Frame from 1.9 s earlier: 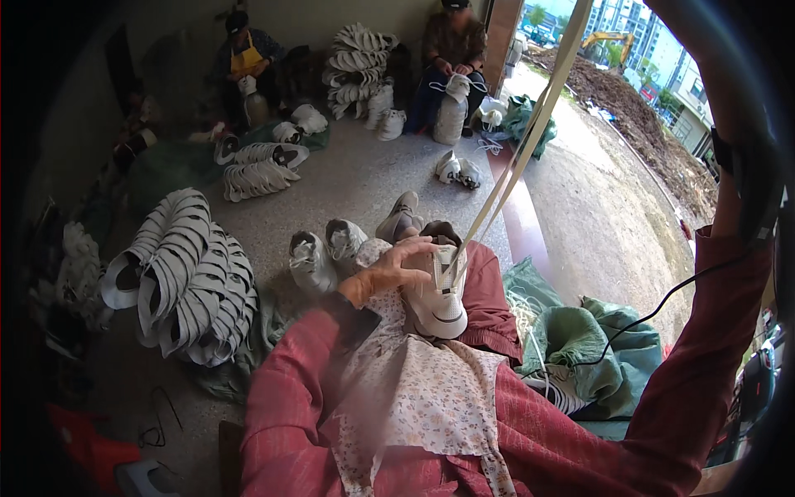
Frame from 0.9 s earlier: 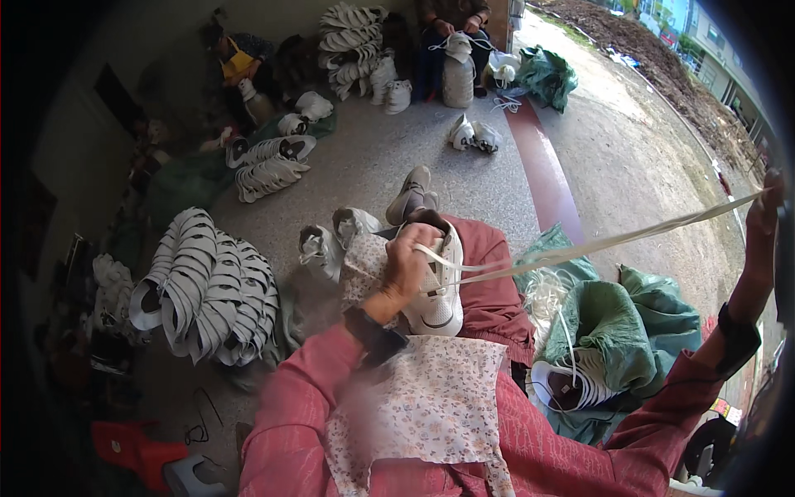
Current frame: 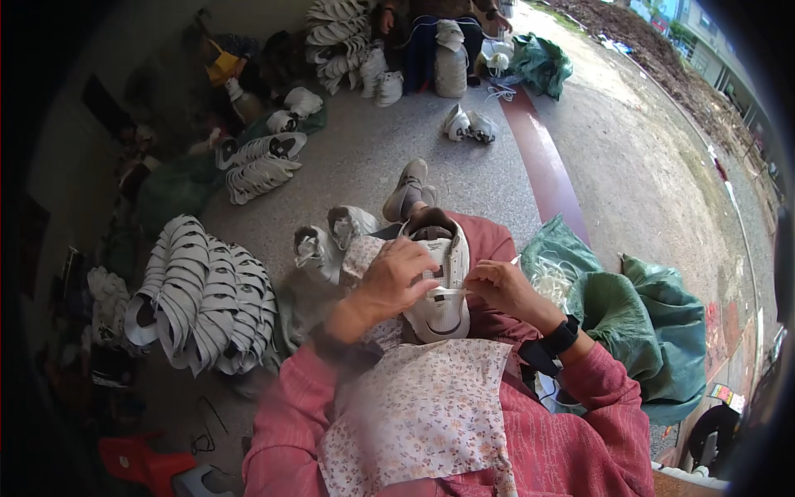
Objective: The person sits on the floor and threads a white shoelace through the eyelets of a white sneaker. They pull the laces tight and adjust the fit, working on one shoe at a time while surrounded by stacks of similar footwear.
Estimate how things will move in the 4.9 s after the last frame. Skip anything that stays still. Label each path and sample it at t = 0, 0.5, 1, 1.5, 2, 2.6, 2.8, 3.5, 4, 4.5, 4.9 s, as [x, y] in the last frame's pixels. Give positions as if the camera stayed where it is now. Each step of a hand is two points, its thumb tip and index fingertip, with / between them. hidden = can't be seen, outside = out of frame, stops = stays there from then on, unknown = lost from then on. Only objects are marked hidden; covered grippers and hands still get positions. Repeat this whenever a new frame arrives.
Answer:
white shoelace: [447, 292] [448, 297] [450, 295] [443, 294] [449, 294] [413, 286] [442, 288] [416, 295] [427, 290] [419, 291] [426, 290]
left hand: [430, 285]/[431, 270] [435, 289]/[448, 274] [442, 285]/[445, 274] [443, 286]/[447, 278] [441, 277]/[438, 273] [313, 223]/[305, 205] [416, 281]/[418, 259] [396, 233]/[385, 232] [366, 290]/[390, 293] [259, 261]/[279, 259] [391, 276]/[380, 236]
right hand: [471, 288]/[468, 285] [468, 289]/[466, 291] [466, 286]/[454, 257] [461, 292]/[459, 268] [459, 280]/[462, 265] [455, 263]/[453, 258] [474, 264]/[459, 251] [440, 271]/[446, 265] [529, 235]/[522, 227] [543, 273]/[541, 251] [471, 285]/[472, 275]

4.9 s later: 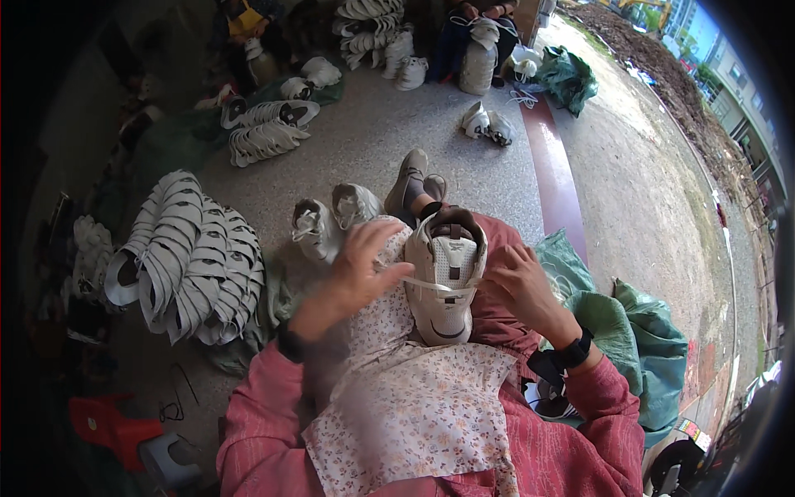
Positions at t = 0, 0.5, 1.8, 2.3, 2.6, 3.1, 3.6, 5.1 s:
white shoelace: [441, 288] [442, 294] [394, 292] [411, 300] [425, 294] [430, 294] [432, 297] [475, 258]
left hand: [406, 269]/[399, 224] [447, 291]/[457, 228] [183, 268]/[190, 253] [367, 264]/[373, 270] [417, 287]/[416, 283] [421, 295]/[417, 293] [420, 297]/[415, 298] [439, 302]/[434, 290]
right hand: [485, 289]/[488, 279] [462, 267]/[454, 253] [450, 296]/[451, 290] [449, 293]/[444, 277] [449, 297]/[441, 280] [450, 298]/[440, 282] [457, 296]/[440, 284] [505, 258]/[509, 256]

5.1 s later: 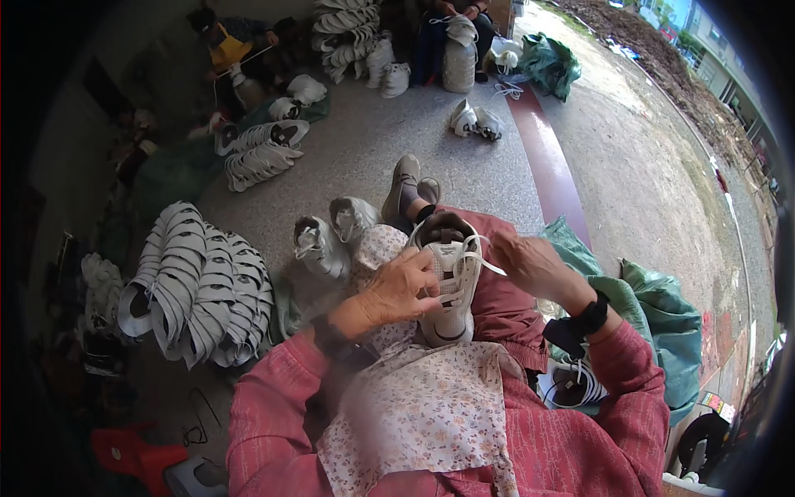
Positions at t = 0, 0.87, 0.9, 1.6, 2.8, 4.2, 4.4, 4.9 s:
white shoelace: [468, 256] [486, 260] [493, 260] [521, 221] [462, 284] [462, 292] [450, 292] [426, 286]
left hand: [437, 303]/[431, 292] [445, 311]/[456, 301] [448, 315]/[459, 306] [489, 278]/[490, 266] [448, 281]/[453, 270] [465, 288]/[448, 290] [430, 307]/[403, 318] [339, 293]/[345, 286]
right hand: [499, 252]/[502, 251] [676, 169]/[667, 160] [664, 158]/[652, 146] [683, 131]/[667, 104] [483, 288]/[479, 286] [480, 283]/[480, 283] [482, 285]/[485, 287] [514, 263]/[502, 269]

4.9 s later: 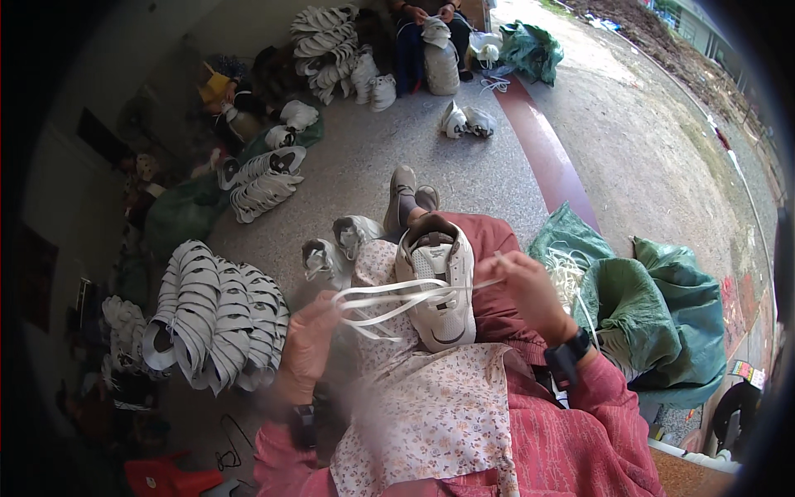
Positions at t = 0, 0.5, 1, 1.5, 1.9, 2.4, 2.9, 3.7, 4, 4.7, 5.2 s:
white shoelace: [416, 296] [439, 292] [451, 295] [458, 300] [466, 304] [470, 303] [367, 260] [420, 300] [418, 296] [374, 290] [384, 291]
left hand: [335, 312]/[339, 305] [267, 301]/[272, 321] [431, 280]/[430, 272] [456, 286]/[453, 280] [456, 288]/[453, 281] [457, 284]/[456, 279] [193, 205]/[192, 208] [416, 351]/[414, 342] [385, 305]/[401, 300] [227, 290]/[235, 280] [274, 268]/[284, 250]
right hand: [504, 260]/[493, 268] [632, 243]/[630, 242] [476, 285]/[470, 283] [476, 285]/[475, 289] [474, 279]/[470, 252] [470, 289]/[469, 269] [455, 284]/[449, 267] [458, 277]/[452, 269] [448, 279]/[448, 271] [462, 289]/[455, 282] [461, 297]/[457, 289]

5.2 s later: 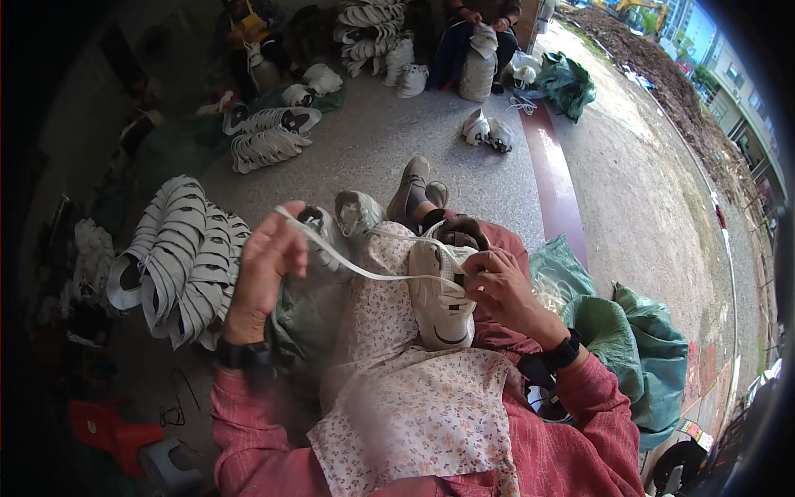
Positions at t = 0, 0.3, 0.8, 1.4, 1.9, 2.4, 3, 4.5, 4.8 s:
white shoelace: [404, 277] [442, 279] [453, 288] [457, 288] [447, 256] [440, 263] [461, 288] [385, 292] [375, 294]
left hand: [292, 225]/[303, 208] [420, 280]/[418, 217] [445, 292]/[455, 244] [453, 275]/[454, 265] [436, 226]/[431, 211] [421, 272]/[415, 272] [402, 279]/[399, 272] [176, 266]/[173, 241] [180, 265]/[184, 247]
right hand: [471, 299]/[470, 291] [470, 304]/[469, 294] [472, 299]/[473, 294] [477, 268]/[478, 260] [466, 276]/[474, 271] [467, 295]/[468, 285] [603, 325]/[611, 333] [443, 290]/[449, 282] [438, 295]/[439, 281]

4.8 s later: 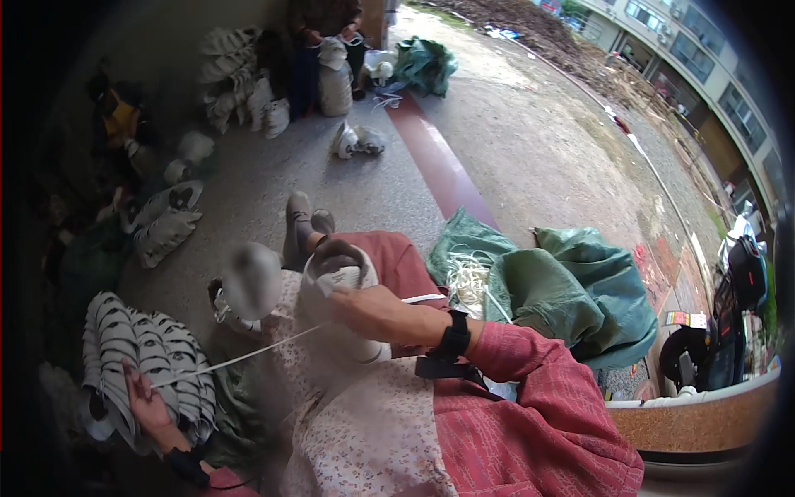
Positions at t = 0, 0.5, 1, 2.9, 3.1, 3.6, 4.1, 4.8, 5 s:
white sneaker: [344, 299] [345, 307] [343, 307] [349, 308] [350, 306] [348, 306] [342, 306] [314, 315] [340, 305]
white shoelace: [292, 339] [334, 335] [338, 325] [333, 298] [362, 296] [366, 294] [373, 292] [324, 320] [339, 312]
left hand: [128, 375]/[126, 357] [302, 313]/[306, 312] [328, 324]/[327, 323] [337, 323]/[325, 315] [356, 325]/[338, 316] [336, 334]/[330, 327] [335, 304]/[341, 281] [237, 224]/[269, 235] [285, 232]/[290, 239]
right hand: [342, 320]/[337, 307] [358, 308]/[351, 307] [353, 323]/[346, 321] [342, 306]/[342, 301] [400, 219]/[405, 216] [482, 173]/[478, 177] [562, 161]/[559, 160] [449, 224]/[436, 215] [389, 318]/[392, 307]

